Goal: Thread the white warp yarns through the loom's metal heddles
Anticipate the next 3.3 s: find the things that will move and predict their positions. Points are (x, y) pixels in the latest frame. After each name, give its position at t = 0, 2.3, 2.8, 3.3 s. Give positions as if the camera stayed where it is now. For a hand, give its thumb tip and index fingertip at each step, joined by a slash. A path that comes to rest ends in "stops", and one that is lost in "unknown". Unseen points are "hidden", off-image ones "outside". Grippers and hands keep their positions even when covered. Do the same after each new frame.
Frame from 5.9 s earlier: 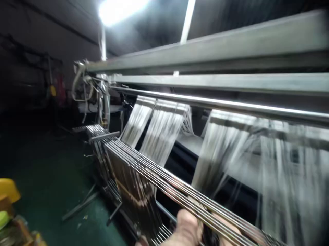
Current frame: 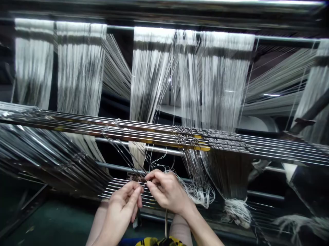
flat wooden stick: (166, 224) hidden hidden (172, 206)
small bunch of metal heddles: (130, 164) (173, 168) hidden hidden
loose white warp yarn strands: (144, 167) (196, 201) hidden hidden
right hand: (150, 185)/(145, 182) (165, 178)/(160, 187) (182, 179)/(185, 172) (162, 187)/(159, 193)

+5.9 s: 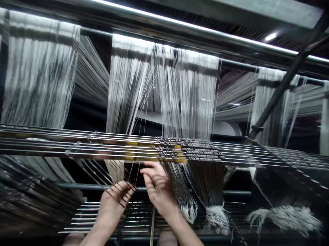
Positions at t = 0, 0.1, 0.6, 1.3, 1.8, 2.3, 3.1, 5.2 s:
small bunch of metal heddles: (107, 180) (101, 178) (103, 175) (101, 177) (101, 177) (99, 176) (99, 176) (109, 176)
left hand: (133, 182)/(132, 185) (129, 187)/(126, 188) (127, 190)/(124, 187) (129, 192)/(126, 188) (132, 190)/(128, 187) (125, 189)/(123, 187) (128, 190)/(124, 187) (125, 163)/(127, 162)
right hand: (145, 176)/(139, 173) (142, 180)/(137, 177) (138, 184)/(132, 182) (136, 184)/(129, 181) (133, 184)/(131, 183) (135, 185)/(131, 183) (134, 184)/(130, 184) (139, 168)/(133, 175)

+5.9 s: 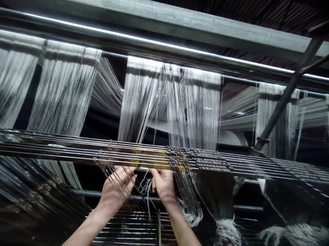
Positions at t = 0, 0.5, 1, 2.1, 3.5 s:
loose white warp yarn strands: (145, 183) (150, 177) (143, 181) (142, 186) (143, 185)
left hand: (133, 171)/(134, 167) (143, 178)/(147, 169) (140, 199)/(138, 198) (127, 217)/(125, 215) (128, 235)/(129, 228)

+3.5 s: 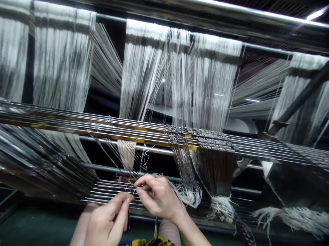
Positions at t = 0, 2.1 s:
flat wooden stick: (156, 229) (115, 197)
left hand: (128, 203)/(130, 198) (108, 208)/(104, 227)
right hand: (139, 192)/(134, 190) (162, 177)/(161, 176)

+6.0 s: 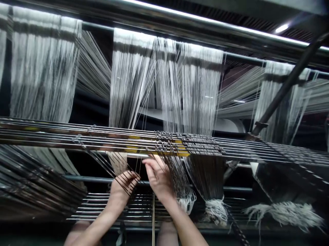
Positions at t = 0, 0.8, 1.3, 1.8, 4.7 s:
small bunch of metal heddles: (116, 172) (107, 171) stops
loose white warp yarn strands: (139, 165) (132, 166) (132, 166) (133, 165) (138, 170)
left hand: (138, 177)/(138, 180) (128, 183)/(128, 180) (128, 183)/(127, 182) (131, 189)/(131, 187) (134, 182)/(131, 182)
right hand: (149, 168)/(143, 165) (140, 175)/(134, 174) (139, 178)/(134, 179) (137, 181)/(133, 179) unknown

